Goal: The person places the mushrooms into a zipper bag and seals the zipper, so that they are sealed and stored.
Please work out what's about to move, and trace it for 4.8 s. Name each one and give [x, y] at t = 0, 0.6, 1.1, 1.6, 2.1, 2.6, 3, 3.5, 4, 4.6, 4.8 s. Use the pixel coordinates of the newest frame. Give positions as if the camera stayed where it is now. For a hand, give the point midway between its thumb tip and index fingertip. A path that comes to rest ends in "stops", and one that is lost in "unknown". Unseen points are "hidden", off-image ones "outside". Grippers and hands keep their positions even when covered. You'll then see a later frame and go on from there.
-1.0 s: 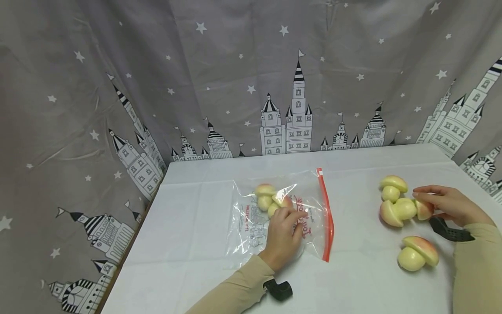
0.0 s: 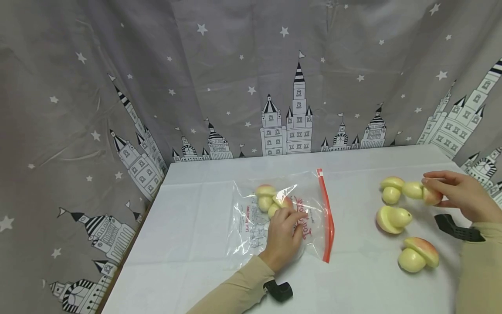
yellow toy mushroom with red cap: hidden [388, 188] [368, 193] [351, 201] [339, 209] [327, 213] [321, 212] [316, 214] [314, 213] [308, 209] [306, 208]

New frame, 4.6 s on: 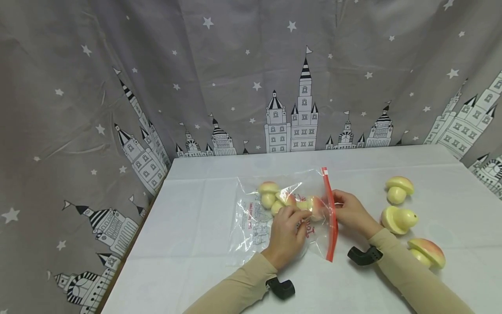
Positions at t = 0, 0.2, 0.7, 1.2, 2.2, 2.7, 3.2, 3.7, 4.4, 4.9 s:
yellow toy mushroom with red cap: [312, 208] [310, 207] [304, 206] [298, 206] [292, 206] stops
right hand: [312, 204] [310, 204] [307, 206] [304, 207] [299, 211] [300, 212] [305, 209] [329, 190] [383, 178] [393, 189]

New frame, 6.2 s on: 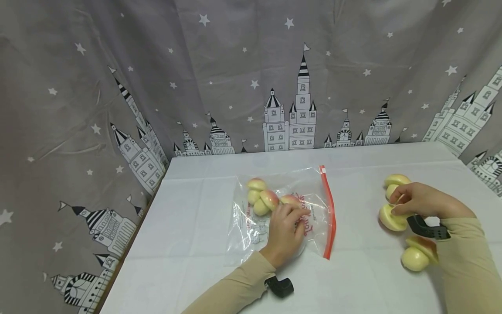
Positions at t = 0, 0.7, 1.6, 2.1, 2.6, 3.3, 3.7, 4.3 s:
yellow toy mushroom with red cap: [394, 216] [390, 208] [368, 199] [348, 203] [341, 206] [326, 206] [325, 207] [317, 206]
right hand: [381, 209] [378, 202] [359, 195] [341, 199] [333, 201] [320, 202] [319, 202] [314, 201]

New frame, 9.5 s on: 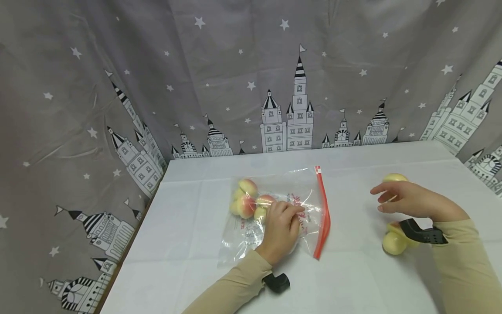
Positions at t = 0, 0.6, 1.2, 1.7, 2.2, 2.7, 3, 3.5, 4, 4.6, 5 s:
yellow toy mushroom with red cap: [397, 239] [397, 239] [397, 239] [391, 239] [373, 239] [372, 243] [369, 242] [359, 238] [350, 239] [351, 225] [342, 211]
right hand: [364, 200] [371, 217] [373, 220] [372, 220] [350, 217] [349, 226] [348, 224] [341, 217] [332, 234] [333, 220] [327, 206]

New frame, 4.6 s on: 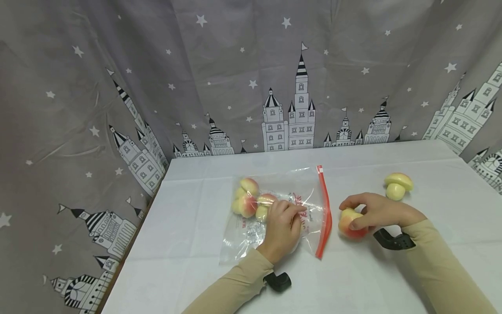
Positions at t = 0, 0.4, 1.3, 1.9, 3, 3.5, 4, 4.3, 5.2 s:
yellow toy mushroom with red cap: [352, 224] [344, 210] [327, 207] [303, 200] [287, 193] [281, 189] stops
right hand: [335, 219] [329, 205] [312, 201] [306, 201] [294, 201] [290, 199] [286, 198] [294, 201] [352, 170]

